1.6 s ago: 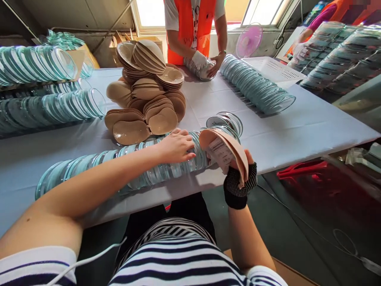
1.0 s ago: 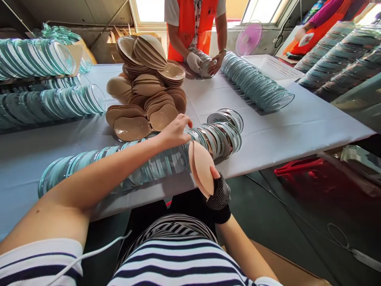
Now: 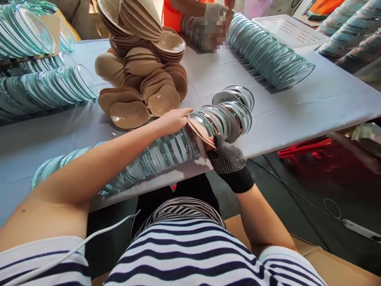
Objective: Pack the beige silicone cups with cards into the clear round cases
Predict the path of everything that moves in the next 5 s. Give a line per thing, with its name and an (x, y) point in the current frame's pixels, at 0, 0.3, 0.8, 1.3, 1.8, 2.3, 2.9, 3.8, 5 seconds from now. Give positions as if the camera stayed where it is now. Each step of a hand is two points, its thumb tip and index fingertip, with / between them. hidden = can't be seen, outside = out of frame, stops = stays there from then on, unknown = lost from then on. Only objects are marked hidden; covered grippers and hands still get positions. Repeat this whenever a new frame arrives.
clear round plastic case: (195, 136) (194, 133) (195, 132) (196, 133) (198, 132) (201, 132) (203, 130) (206, 128) hidden
left hand: (186, 117)/(193, 109) (188, 118)/(195, 112) (187, 119)/(196, 112) (193, 121)/(194, 123) (195, 124)/(194, 127) (196, 133)/(197, 136) (200, 132)/(195, 135) (201, 135)/(209, 126) (160, 164)/(167, 140)
right hand: (209, 144)/(208, 136) (205, 138)/(202, 121) (206, 134)/(207, 135) (203, 143)/(206, 141) (205, 139)/(204, 139) (200, 140)/(199, 141) (206, 145)/(203, 145) (203, 143)/(202, 144) (168, 96)/(175, 97)

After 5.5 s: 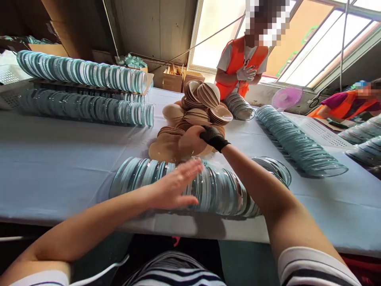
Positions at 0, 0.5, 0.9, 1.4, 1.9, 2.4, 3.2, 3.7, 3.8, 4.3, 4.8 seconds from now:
beige silicone cup pair: (182, 144) (192, 158) (180, 187) (210, 190) (208, 190) (210, 190) (202, 191) (192, 180) (192, 177) (193, 153) (178, 154)
left hand: (194, 195)/(200, 163) (194, 153)/(192, 161) (205, 167)/(198, 175) (202, 163)/(201, 165) (205, 163)/(203, 166) (208, 169)/(207, 177) (215, 174)/(213, 177) (205, 156)/(198, 156) (206, 154)/(198, 155) (171, 130)/(195, 140) (155, 140)/(173, 139)
right hand: (197, 129)/(196, 129) (222, 151)/(222, 127) (202, 164)/(199, 161) (208, 158)/(210, 162) (207, 160)/(206, 166) (212, 147)/(212, 153) (214, 168)/(208, 164) (193, 205)/(186, 208) (189, 206)/(182, 206) (206, 173)/(197, 172) (202, 151)/(206, 153)

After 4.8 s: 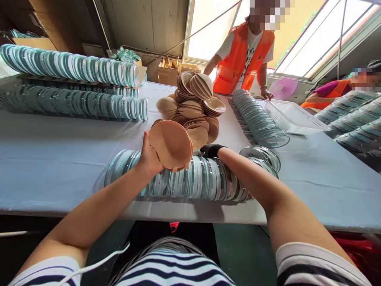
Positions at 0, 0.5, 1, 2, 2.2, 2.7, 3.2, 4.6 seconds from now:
beige silicone cup pair: (171, 145) (173, 144) (183, 143) (268, 179) (268, 186) (242, 209) (236, 185) (240, 188)
white printed card: hidden (207, 124) (183, 151) (263, 186) (264, 192) hidden hidden hidden
left hand: (147, 131)/(165, 130) (147, 131)/(165, 130) (176, 139)/(177, 133) (230, 177)/(231, 168) (236, 183)/(229, 179) (233, 183)/(229, 184) (230, 177)/(239, 168) (230, 186)/(234, 188)
right hand: (196, 142)/(200, 143) (214, 117)/(213, 123) (189, 144)/(194, 122) (277, 199)/(283, 186) (280, 206)/(287, 192) (244, 227)/(249, 210) (238, 197)/(242, 184) unknown

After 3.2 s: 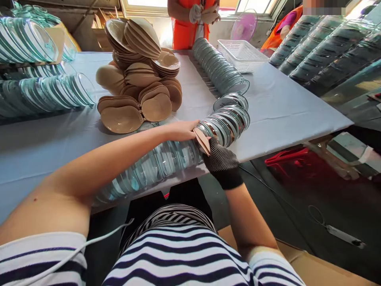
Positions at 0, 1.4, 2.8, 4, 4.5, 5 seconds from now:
beige silicone cup pair: (140, 114) (140, 114) (140, 114) (155, 122) (149, 145) (152, 146)
left hand: (195, 135)/(203, 125) (196, 144)/(199, 144) (158, 164)/(164, 143) (124, 122)/(127, 128) (134, 123)/(138, 130) (137, 128)/(143, 136)

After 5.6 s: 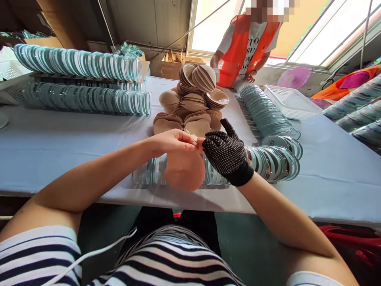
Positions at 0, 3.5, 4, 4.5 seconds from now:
beige silicone cup pair: (186, 167) (173, 138) (179, 143) (183, 141)
white printed card: hidden hidden (193, 114) (206, 136)
left hand: (197, 148)/(196, 152) (155, 124)/(173, 125) (152, 121)/(175, 122) (168, 131)/(171, 123)

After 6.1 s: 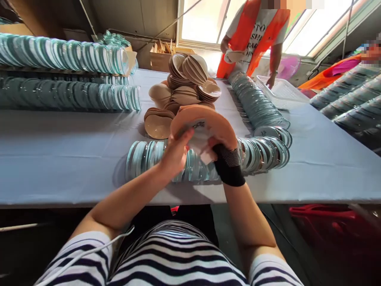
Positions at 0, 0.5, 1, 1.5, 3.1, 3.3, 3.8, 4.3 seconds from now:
beige silicone cup pair: (204, 129) (259, 154) (233, 179) (239, 166) (219, 159) (220, 160) hidden hidden
white printed card: (201, 139) (250, 159) (241, 164) (234, 169) hidden hidden hidden hidden
left hand: (194, 132)/(191, 120) (209, 172)/(217, 161) (218, 157)/(222, 156) (225, 166)/(214, 161) (217, 167)/(225, 143) (220, 160)/(221, 155) (224, 162)/(221, 164) (225, 159)/(216, 158)

